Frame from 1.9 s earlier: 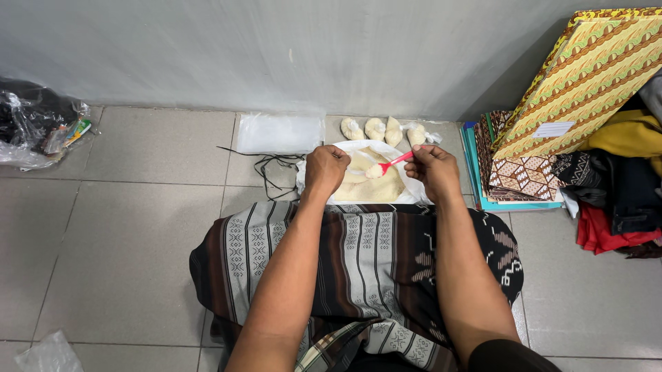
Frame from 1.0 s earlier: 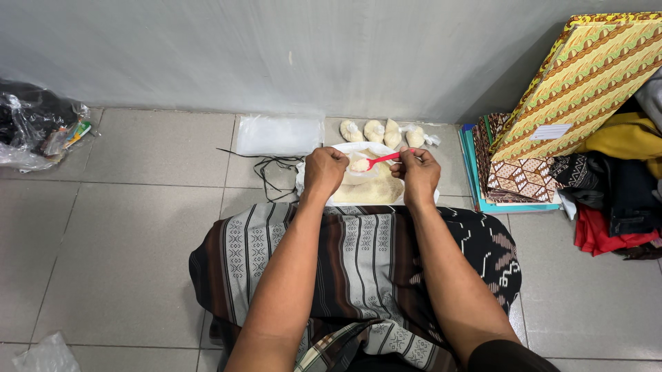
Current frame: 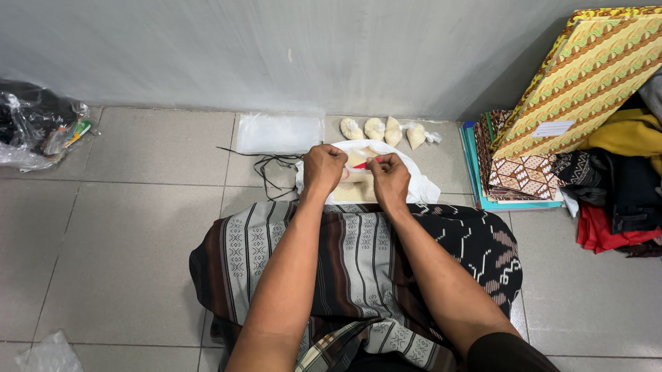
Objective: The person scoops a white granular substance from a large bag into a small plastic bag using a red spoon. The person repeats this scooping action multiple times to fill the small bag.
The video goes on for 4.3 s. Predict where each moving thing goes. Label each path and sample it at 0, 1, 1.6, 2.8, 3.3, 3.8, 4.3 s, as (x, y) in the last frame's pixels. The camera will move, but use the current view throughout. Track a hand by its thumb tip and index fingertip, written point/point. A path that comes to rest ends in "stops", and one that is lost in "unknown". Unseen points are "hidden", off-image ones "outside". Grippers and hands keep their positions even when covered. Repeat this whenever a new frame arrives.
red plastic spoon: (366, 164) (369, 162) (370, 164) (375, 162) (379, 159) (395, 181) (396, 200)
right hand: (370, 158)/(374, 163) (379, 156)/(384, 160) (381, 155)/(387, 160) (383, 154)/(390, 157) (394, 147)/(398, 149) (405, 156)/(398, 157) (385, 164)/(384, 170)

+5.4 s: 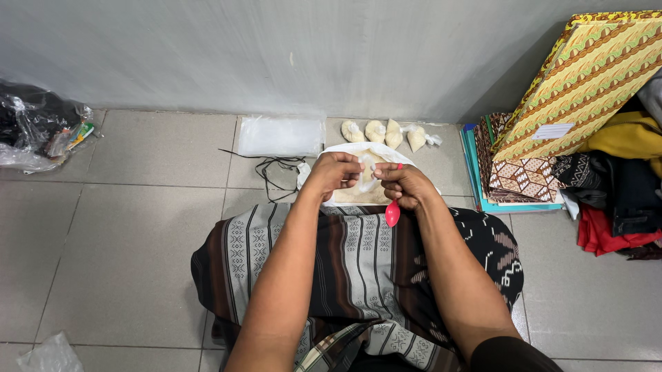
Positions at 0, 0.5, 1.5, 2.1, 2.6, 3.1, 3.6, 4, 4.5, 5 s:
red plastic spoon: (394, 203) (395, 192) (398, 169) (388, 158) (391, 162) (387, 164) (390, 157) stops
left hand: (362, 165)/(358, 165) (350, 167)/(344, 168) (337, 164)/(336, 164) (338, 164)/(336, 163) (338, 163)/(336, 163) (338, 162)/(336, 162) (344, 162)/(334, 156) (344, 162)/(342, 156) (352, 167)/(348, 160) (349, 164)/(351, 157)
right hand: (379, 172)/(378, 168) (382, 168)/(386, 166) (401, 143)/(396, 144) (400, 150)/(404, 143) (405, 150)/(409, 149) (405, 153)/(405, 149) (377, 156)/(373, 170) (373, 168)/(375, 170) (376, 172)/(381, 173) (382, 167)/(378, 168)

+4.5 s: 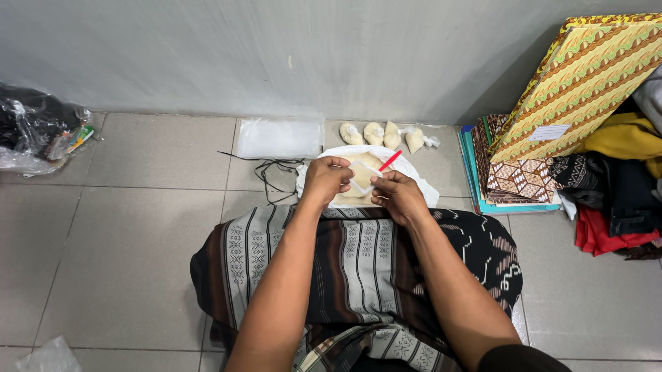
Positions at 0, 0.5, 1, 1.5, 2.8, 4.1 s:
right hand: (376, 178)/(381, 179) (382, 173)/(378, 174) (373, 182)/(372, 179) (376, 175)/(384, 177) (382, 174)/(387, 162) (391, 171)/(390, 167)

